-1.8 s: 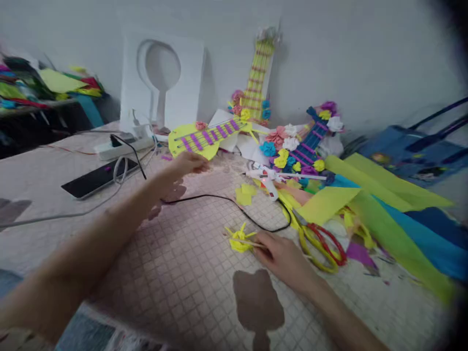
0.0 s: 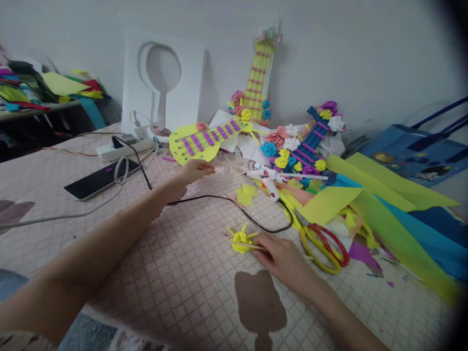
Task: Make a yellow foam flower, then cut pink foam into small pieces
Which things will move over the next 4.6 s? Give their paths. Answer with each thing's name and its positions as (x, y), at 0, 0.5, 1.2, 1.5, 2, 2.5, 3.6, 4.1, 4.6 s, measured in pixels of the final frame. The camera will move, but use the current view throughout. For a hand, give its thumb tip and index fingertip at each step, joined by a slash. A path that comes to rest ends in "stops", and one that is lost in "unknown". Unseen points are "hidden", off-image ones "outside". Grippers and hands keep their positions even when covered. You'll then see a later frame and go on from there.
thin wooden stick: (254, 247) (254, 247) (254, 247) (269, 235) (218, 176) (207, 168) (227, 159) (223, 159) (222, 159)
left hand: (212, 172)/(214, 171) (211, 167)/(209, 171) (210, 169)/(212, 173) (207, 161)/(210, 172) (208, 168)/(213, 171) unknown
right hand: (259, 250)/(256, 252) (258, 250)/(254, 252) (258, 251)/(255, 252) (266, 241)/(266, 243) (208, 177)/(209, 175) (203, 164)/(203, 169) (216, 161)/(218, 166) (213, 165)/(215, 169) (214, 167)/(217, 171)

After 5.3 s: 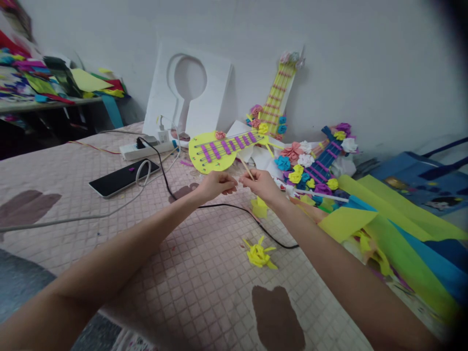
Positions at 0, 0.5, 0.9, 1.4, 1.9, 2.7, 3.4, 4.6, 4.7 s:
thin wooden stick: (249, 173) (240, 176) (248, 161) (245, 164) (240, 169) (250, 171) (308, 217) (295, 239) (294, 239)
left hand: (233, 185)/(236, 187) (234, 181)/(237, 188) (212, 165)/(214, 169) (198, 174)/(193, 178) (194, 200)/(190, 195) (238, 187)/(234, 189) (232, 185)/(238, 177) (229, 195)/(232, 190) (229, 193)/(229, 194)
right hand: (240, 179)/(243, 182) (237, 180)/(239, 187) (251, 166)/(249, 173) (243, 167)/(246, 175) (241, 175)/(238, 169) (244, 177)/(249, 181) (295, 218)/(299, 229) (284, 238)/(290, 249) (285, 239)/(290, 249)

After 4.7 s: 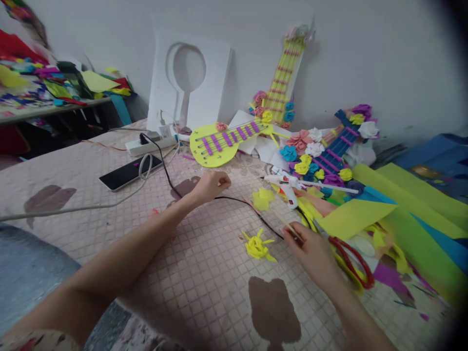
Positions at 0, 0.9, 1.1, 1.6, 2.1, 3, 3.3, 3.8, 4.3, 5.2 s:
thin wooden stick: (294, 232) (287, 232) (291, 232) (279, 239) (277, 238) (278, 232) (278, 231) (274, 238) (291, 231) (288, 229)
yellow foam flower: (256, 247) (256, 247) (256, 247) (258, 243) (258, 239) (264, 231) (264, 230) (264, 232) (264, 229) (262, 227)
left hand: (229, 186)/(229, 186) (236, 196)/(242, 186) (244, 215)/(244, 215) (246, 230)/(247, 234) (249, 219)/(255, 220) (251, 219)/(257, 214) (253, 225)/(252, 225) (251, 227)/(255, 224) (259, 250)/(255, 237) (260, 247)/(260, 234)
right hand: (284, 232)/(290, 242) (284, 235)/(283, 230) (285, 234)/(284, 236) (278, 243)/(277, 246) (279, 245)/(286, 255) (280, 243)/(283, 250) (280, 243)/(284, 251) (275, 244)/(279, 252) (284, 232)/(285, 230) (282, 232)/(284, 234)

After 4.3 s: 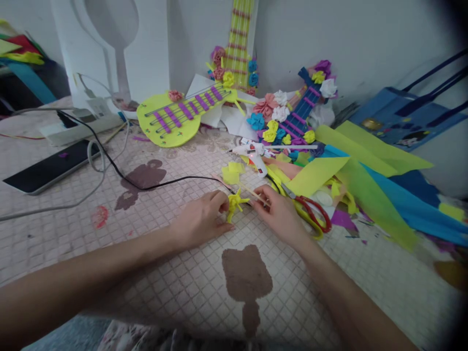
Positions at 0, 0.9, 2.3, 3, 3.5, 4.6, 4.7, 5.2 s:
thin wooden stick: (260, 199) (256, 198) (254, 194) (242, 201) (243, 205) (239, 212) stops
yellow foam flower: (234, 203) (231, 201) (231, 197) (228, 195) (227, 199) stops
left hand: (229, 224)/(224, 212) (230, 221)/(228, 209) (223, 203)/(226, 204) (215, 195)/(223, 196) (221, 210)/(226, 202) (224, 210)/(225, 210) (225, 210)/(225, 210) (225, 210)/(219, 214)
right hand: (253, 202)/(254, 200) (250, 202)/(252, 203) (251, 200)/(256, 207) (252, 204)/(243, 201) (248, 207)/(243, 206) (242, 213)/(239, 214) stops

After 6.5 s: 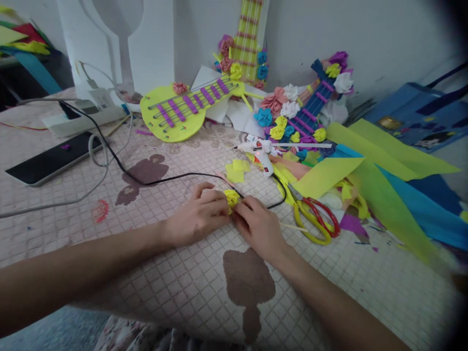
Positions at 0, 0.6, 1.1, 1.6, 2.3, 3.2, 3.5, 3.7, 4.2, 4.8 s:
thin wooden stick: (285, 226) (285, 226) (285, 226) (285, 229) (282, 226) (284, 227) (241, 218) (262, 214) (286, 201) (294, 220)
yellow foam flower: (230, 199) (230, 199) (230, 199) (230, 199) (230, 200) (230, 201) (227, 203) (226, 203) (206, 210) (204, 212)
left hand: (229, 219)/(230, 222) (225, 211)/(230, 215) (227, 210)/(223, 213) (228, 209)/(225, 211) (227, 207)/(226, 209) (227, 208)/(223, 212) (224, 208)/(222, 211) (221, 208)/(221, 212) (195, 216)/(200, 222) (195, 217)/(197, 222)
right hand: (236, 215)/(233, 216) (237, 215)/(233, 215) (236, 215)/(233, 215) (235, 215)/(232, 215) (234, 214)/(233, 217) (235, 214)/(231, 217) (247, 223)/(242, 225) (271, 220)/(265, 219) (291, 207)/(288, 206) (299, 226)/(294, 222)

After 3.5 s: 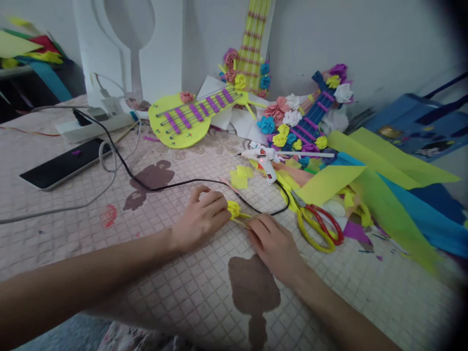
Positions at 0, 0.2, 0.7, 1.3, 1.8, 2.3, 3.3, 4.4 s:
thin wooden stick: (246, 225) (267, 220) (290, 206) (297, 226) (267, 208) stops
yellow foam flower: (233, 210) (231, 210) (212, 217) (210, 218) (211, 217) (210, 219) stops
white corded hot glue gun: (263, 156) (263, 156) (263, 156) (263, 156) (263, 156) (256, 155) (262, 156) (241, 240)
left hand: (229, 215)/(227, 218) (226, 215)/(226, 218) (202, 223)/(206, 229) (201, 223)/(203, 228) (202, 224)/(204, 227) (202, 225)/(205, 229) (200, 226)/(204, 230) (197, 224)/(204, 229)
right hand: (251, 230)/(246, 231) (275, 228)/(269, 226) (295, 214)/(291, 213) (303, 233)/(298, 229) (272, 214)/(271, 215) (250, 221)/(249, 223) (253, 167)/(256, 169) (245, 255)/(257, 262)

